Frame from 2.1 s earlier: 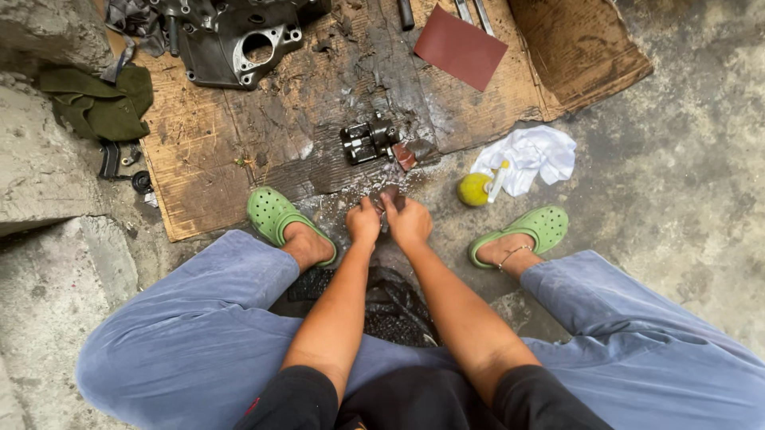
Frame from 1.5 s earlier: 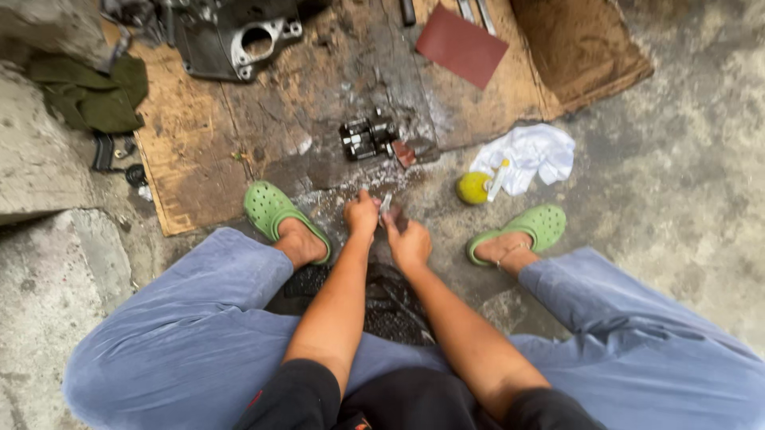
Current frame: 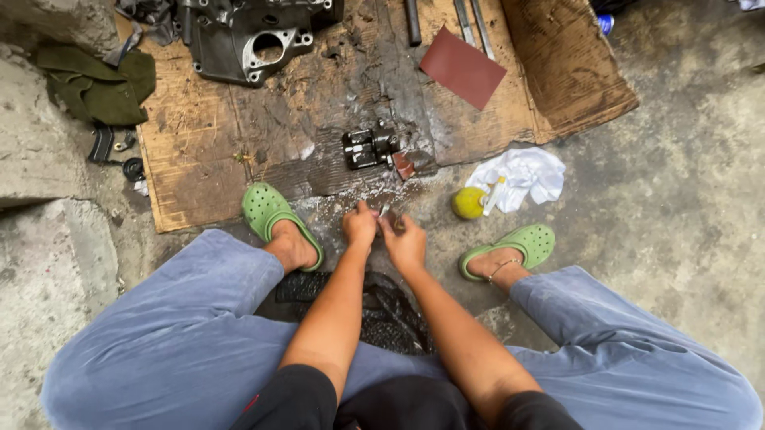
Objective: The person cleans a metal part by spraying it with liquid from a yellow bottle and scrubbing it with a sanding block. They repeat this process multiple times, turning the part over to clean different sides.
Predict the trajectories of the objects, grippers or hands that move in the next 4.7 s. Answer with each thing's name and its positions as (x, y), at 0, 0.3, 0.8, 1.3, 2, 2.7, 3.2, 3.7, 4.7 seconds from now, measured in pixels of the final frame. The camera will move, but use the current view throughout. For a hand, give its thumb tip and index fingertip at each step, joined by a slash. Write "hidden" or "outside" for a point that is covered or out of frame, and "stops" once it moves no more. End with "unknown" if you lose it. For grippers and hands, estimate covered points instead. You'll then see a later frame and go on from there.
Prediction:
small brown sandpaper piece: (394, 223) (394, 228) (395, 213) (394, 214) (399, 206) (397, 212) (396, 215) (394, 228) (393, 206)

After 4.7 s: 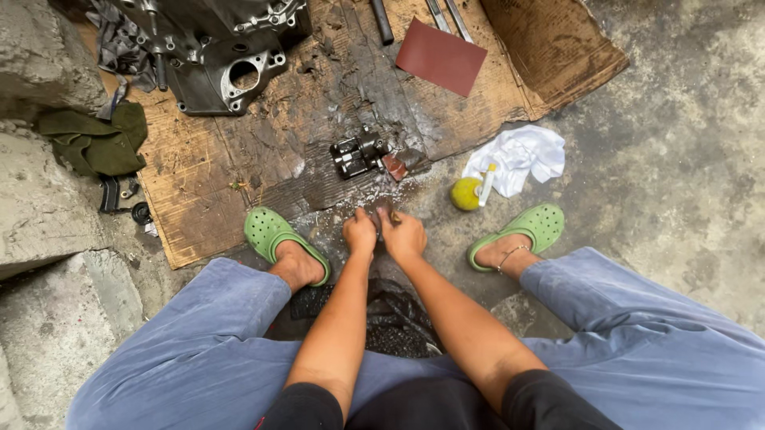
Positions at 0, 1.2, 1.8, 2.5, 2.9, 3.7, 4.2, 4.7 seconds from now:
small brown sandpaper piece: (387, 210) (388, 223) (388, 222) (390, 233) (390, 230) (392, 219) (391, 215) (388, 232)

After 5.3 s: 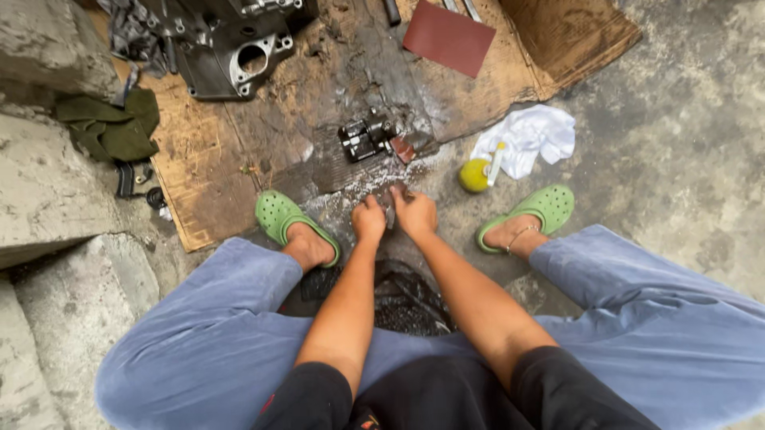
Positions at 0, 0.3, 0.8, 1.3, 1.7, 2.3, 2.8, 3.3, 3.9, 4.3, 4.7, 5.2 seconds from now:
small dark metal part: (390, 216) (389, 214) (393, 216) (397, 215) (395, 199) (382, 169) (390, 174) (384, 184) (371, 187) (388, 181) (392, 166) (384, 172)
small brown sandpaper piece: (403, 191) (400, 201) (418, 186) (451, 241) stops
yellow spray bottle: (477, 174) (477, 174) (477, 174) (483, 171) (481, 163) (427, 249) (425, 248) (414, 254) (395, 263) (401, 257) (415, 252) (403, 255)
left hand: (367, 186)/(376, 202) (373, 187)/(376, 201) (375, 190)/(385, 204) (392, 196)/(381, 208) (404, 192)/(391, 186) (395, 161)/(379, 159) (403, 163)/(386, 155) (379, 165)/(380, 168) (362, 159)/(357, 165) (385, 154)/(381, 156) (407, 154)/(390, 161) (404, 170)/(384, 173)
right hand: (390, 197)/(403, 206) (386, 198)/(402, 205) (407, 184)/(424, 197) (473, 180)/(515, 156) (483, 144)/(493, 128) (422, 188)/(416, 204) (422, 184)/(413, 200) (396, 189)/(392, 208) (383, 194)/(378, 213) (403, 192)/(392, 211) (421, 190)/(408, 204) (403, 191)/(393, 203)

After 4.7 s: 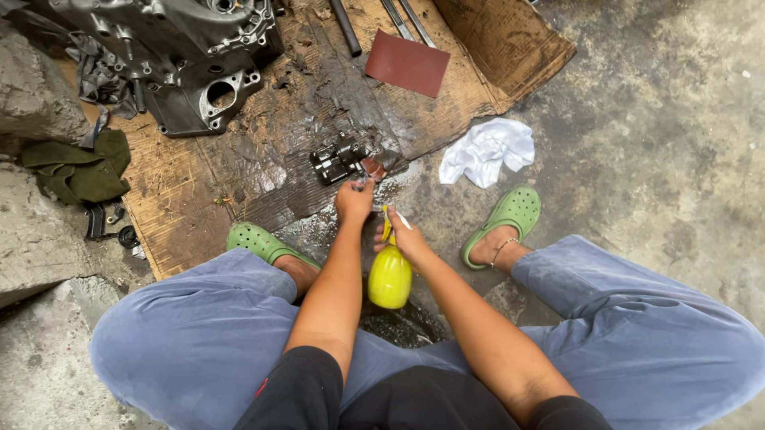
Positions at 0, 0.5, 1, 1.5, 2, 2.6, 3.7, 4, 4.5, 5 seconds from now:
small dark metal part: (362, 188) (354, 194) (352, 199) (337, 199) (344, 198) (340, 203) (337, 198) (343, 191) (352, 191) (350, 194)
yellow spray bottle: (390, 269) (378, 272) (377, 273) (375, 279) (371, 275) (379, 273) (365, 278) (367, 274) (375, 272) (374, 271)
left hand: (375, 175)/(360, 183) (373, 190)/(355, 194) (344, 172)/(349, 181) (339, 181)/(324, 187) (357, 196)/(333, 191) (350, 193)/(326, 197) (322, 183)/(340, 192) (343, 180)/(350, 181) (362, 183)/(348, 184) (344, 176)/(354, 184)
right hand: (390, 207)/(380, 222) (373, 210)/(365, 223) (374, 206)/(366, 225) (362, 216)/(356, 232) (369, 212)/(359, 231) (380, 209)/(369, 229) (359, 212)/(352, 232) (362, 210)/(354, 229) (371, 204)/(362, 221) (365, 210)/(360, 229)

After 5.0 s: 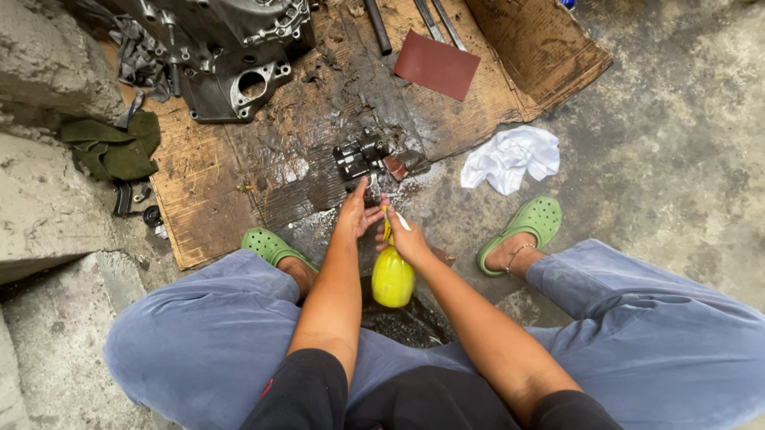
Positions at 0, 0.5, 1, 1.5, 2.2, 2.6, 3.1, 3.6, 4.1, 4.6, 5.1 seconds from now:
small dark metal part: (374, 191) (374, 191) (375, 194) (376, 199) (360, 191) (373, 201) (370, 202) (373, 205) (371, 214) (357, 217) (357, 214)
yellow spray bottle: (392, 269) (395, 272) (394, 270) (393, 275) (390, 269) (395, 281) (393, 284) (393, 277) (400, 288) (387, 283) (382, 285)
left hand: (370, 173)/(378, 182) (374, 174)/(377, 182) (371, 177)/(374, 184) (374, 177)/(375, 177) (357, 183)/(332, 185) (350, 169)/(363, 191) (345, 165)/(358, 184) (388, 209)/(375, 214) (362, 208)/(366, 208) (346, 219)/(345, 215) (342, 214)/(355, 209)
right hand: (388, 208)/(381, 226) (391, 208)/(382, 229) (387, 206)/(379, 223) (391, 212)/(382, 229) (382, 206)/(372, 225) (385, 220)/(377, 241) (379, 221)/(371, 242) (396, 215)/(383, 233) (386, 226)/(378, 246) (378, 222)/(371, 243) (369, 222)/(362, 245)

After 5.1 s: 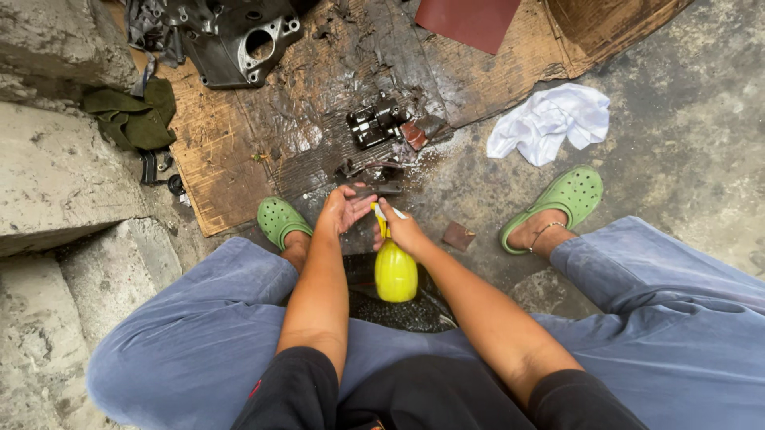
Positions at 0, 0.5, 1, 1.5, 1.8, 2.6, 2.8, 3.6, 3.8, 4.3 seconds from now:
yellow spray bottle: (394, 263) (390, 261) (395, 260) (399, 262) (402, 263) (399, 264) (405, 266) (414, 250) (427, 243) (499, 148)
left hand: (354, 186)/(368, 180) (335, 161)/(369, 180) (353, 169)/(363, 172) (367, 191)/(360, 177) (365, 197)/(356, 183) (354, 176)/(365, 178) (353, 176)/(363, 177) (363, 178)/(361, 175) (374, 182)/(349, 178) (378, 183)/(365, 191)
right hand: (381, 196)/(375, 220) (380, 199)/(373, 220) (385, 195)/(376, 218) (382, 198)/(377, 221) (384, 199)/(381, 223) (380, 201)/(376, 222) (378, 204)/(380, 228) (378, 225)/(392, 221) (391, 214)/(403, 215) (516, 140)/(528, 134)

